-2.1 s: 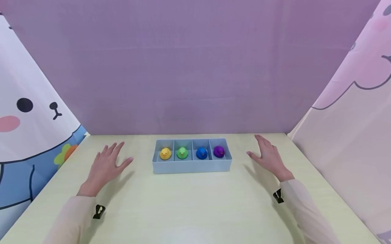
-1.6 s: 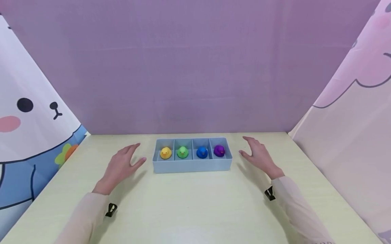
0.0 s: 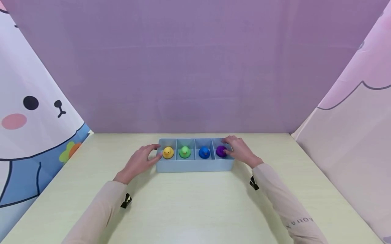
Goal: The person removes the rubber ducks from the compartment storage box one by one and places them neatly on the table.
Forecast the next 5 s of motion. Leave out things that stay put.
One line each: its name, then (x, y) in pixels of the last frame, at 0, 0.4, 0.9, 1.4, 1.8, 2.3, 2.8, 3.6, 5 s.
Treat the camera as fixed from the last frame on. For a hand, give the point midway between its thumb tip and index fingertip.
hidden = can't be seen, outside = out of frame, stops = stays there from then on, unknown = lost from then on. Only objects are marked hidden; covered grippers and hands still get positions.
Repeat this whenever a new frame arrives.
purple rubber duck: (221, 151) (221, 151) (221, 151) (221, 151) (221, 151) (222, 150) (224, 145) (234, 141) (240, 156)
right hand: (222, 147) (221, 148) (220, 151) (221, 151) (220, 151) (221, 150) (221, 146) (232, 142) (238, 158)

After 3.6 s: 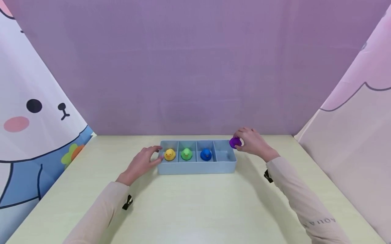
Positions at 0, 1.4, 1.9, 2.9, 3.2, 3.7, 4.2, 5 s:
purple rubber duck: (235, 142) (242, 158) stops
right hand: (234, 143) (240, 160) (240, 160) (231, 147) (221, 147) (210, 149) (205, 151) (204, 154)

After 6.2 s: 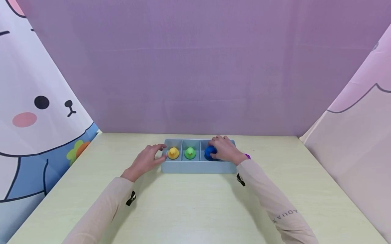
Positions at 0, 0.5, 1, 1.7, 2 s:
blue rubber duck: (210, 152) (211, 146) (216, 142) (235, 143) (245, 144)
right hand: (208, 151) (208, 146) (214, 143) (234, 144) (244, 145)

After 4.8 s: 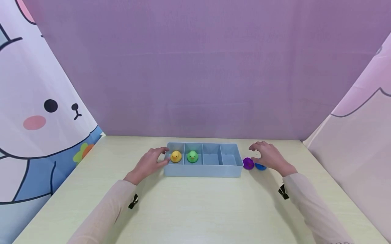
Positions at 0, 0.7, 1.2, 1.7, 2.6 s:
right hand: (250, 156) (232, 151) (218, 152) (208, 152) (192, 153)

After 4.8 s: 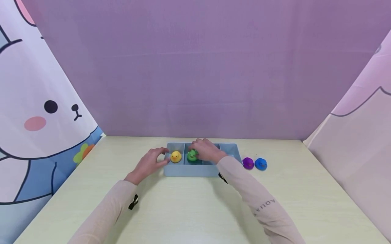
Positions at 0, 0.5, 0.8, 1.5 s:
green rubber duck: (192, 155) (193, 152) (194, 148) (206, 150)
right hand: (190, 155) (191, 152) (192, 150) (204, 151)

